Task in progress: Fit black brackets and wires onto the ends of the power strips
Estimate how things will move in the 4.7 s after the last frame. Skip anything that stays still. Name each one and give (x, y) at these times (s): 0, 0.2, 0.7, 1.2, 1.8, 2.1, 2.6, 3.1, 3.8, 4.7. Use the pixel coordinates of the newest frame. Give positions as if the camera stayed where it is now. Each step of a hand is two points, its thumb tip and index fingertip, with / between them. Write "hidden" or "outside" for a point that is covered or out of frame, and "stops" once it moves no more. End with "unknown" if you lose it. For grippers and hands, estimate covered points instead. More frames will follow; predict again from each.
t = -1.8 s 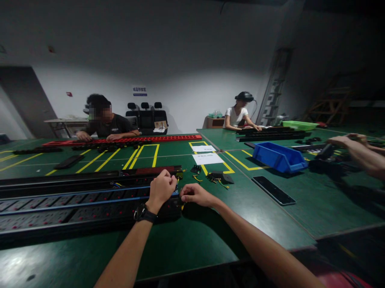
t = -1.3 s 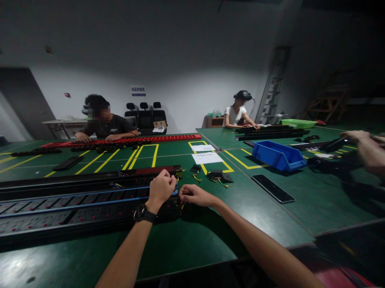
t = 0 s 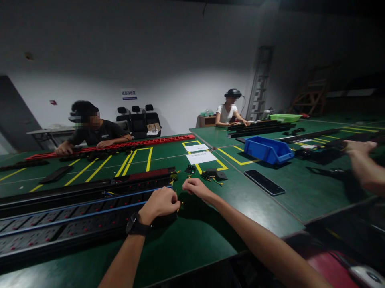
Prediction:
black bracket with yellow wires: (208, 174) (208, 174) (208, 174) (208, 174) (206, 174) (205, 172) (211, 168) (209, 170) (184, 208) (185, 208)
right hand: (183, 186)/(185, 191) (187, 179)/(189, 185) (185, 182)/(187, 187) (185, 183)/(186, 189) (207, 174)/(207, 176) (207, 170)/(205, 171) (213, 162)/(218, 166) (208, 165)/(207, 165) (196, 209)/(190, 206) (190, 210)/(187, 201)

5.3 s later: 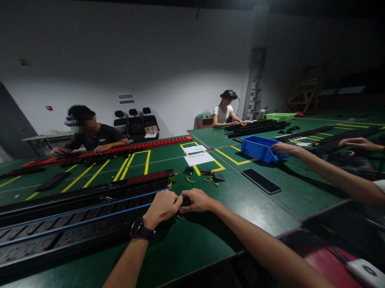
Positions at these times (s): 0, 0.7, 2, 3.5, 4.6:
black bracket with yellow wires: (185, 204) (184, 205) (180, 213) stops
left hand: (181, 196)/(174, 207) (183, 194)/(174, 204) (175, 188)/(170, 199) (180, 192)/(180, 194) (179, 194)/(177, 196)
right hand: (179, 213)/(181, 202) (180, 214)/(183, 203) (184, 198)/(183, 194) (180, 189)/(182, 190) (180, 192)/(181, 193)

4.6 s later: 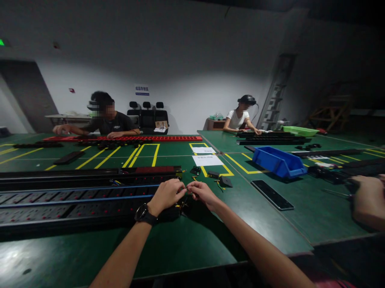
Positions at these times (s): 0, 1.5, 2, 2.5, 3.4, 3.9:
right hand: (187, 189)/(187, 189) (187, 190)/(187, 190) (199, 183)/(199, 184) (207, 184)/(207, 183) (218, 182)/(219, 182) (218, 183)/(216, 184)

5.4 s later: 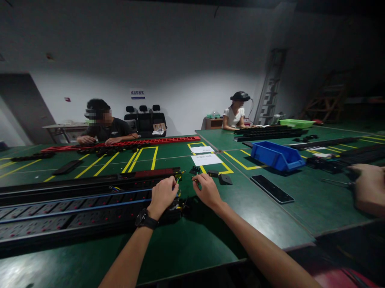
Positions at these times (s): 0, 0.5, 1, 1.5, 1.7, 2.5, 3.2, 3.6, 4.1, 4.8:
black bracket with yellow wires: (225, 179) (225, 179) (225, 179) (225, 179) (225, 179) hidden hidden (222, 178) (210, 182) (188, 190)
right hand: (195, 182)/(193, 182) (194, 185)/(192, 186) (194, 186)/(191, 187) (194, 187)/(191, 187) (196, 186)/(193, 186) (215, 173)/(213, 171) unknown

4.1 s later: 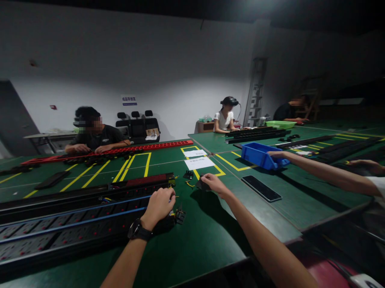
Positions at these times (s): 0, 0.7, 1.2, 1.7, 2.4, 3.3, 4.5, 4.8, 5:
black bracket with yellow wires: (203, 186) (181, 196) (177, 197) (177, 197) (176, 197) (176, 198) hidden hidden hidden
right hand: (202, 179)/(202, 181) (181, 189)/(183, 195) (179, 193)/(177, 197) (180, 188)/(174, 194) (179, 189)/(174, 194) (179, 192)/(175, 195) (185, 180)/(185, 182) (185, 176)/(185, 179) (182, 174)/(184, 179)

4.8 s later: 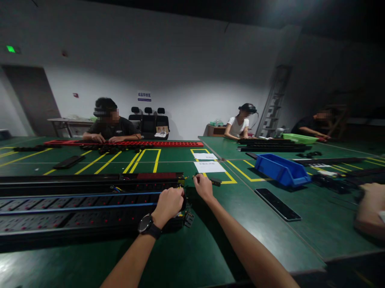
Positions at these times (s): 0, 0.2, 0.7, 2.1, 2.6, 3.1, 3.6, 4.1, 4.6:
small black connector with wire: (197, 176) (197, 176) (196, 177) (196, 177) (197, 176) (190, 176) (189, 178) (189, 178) (190, 175)
right hand: (195, 177)/(194, 180) (193, 174)/(193, 180) (189, 180)/(190, 182) (197, 176)/(196, 174) (198, 179)/(200, 174) (193, 176)/(191, 177) stops

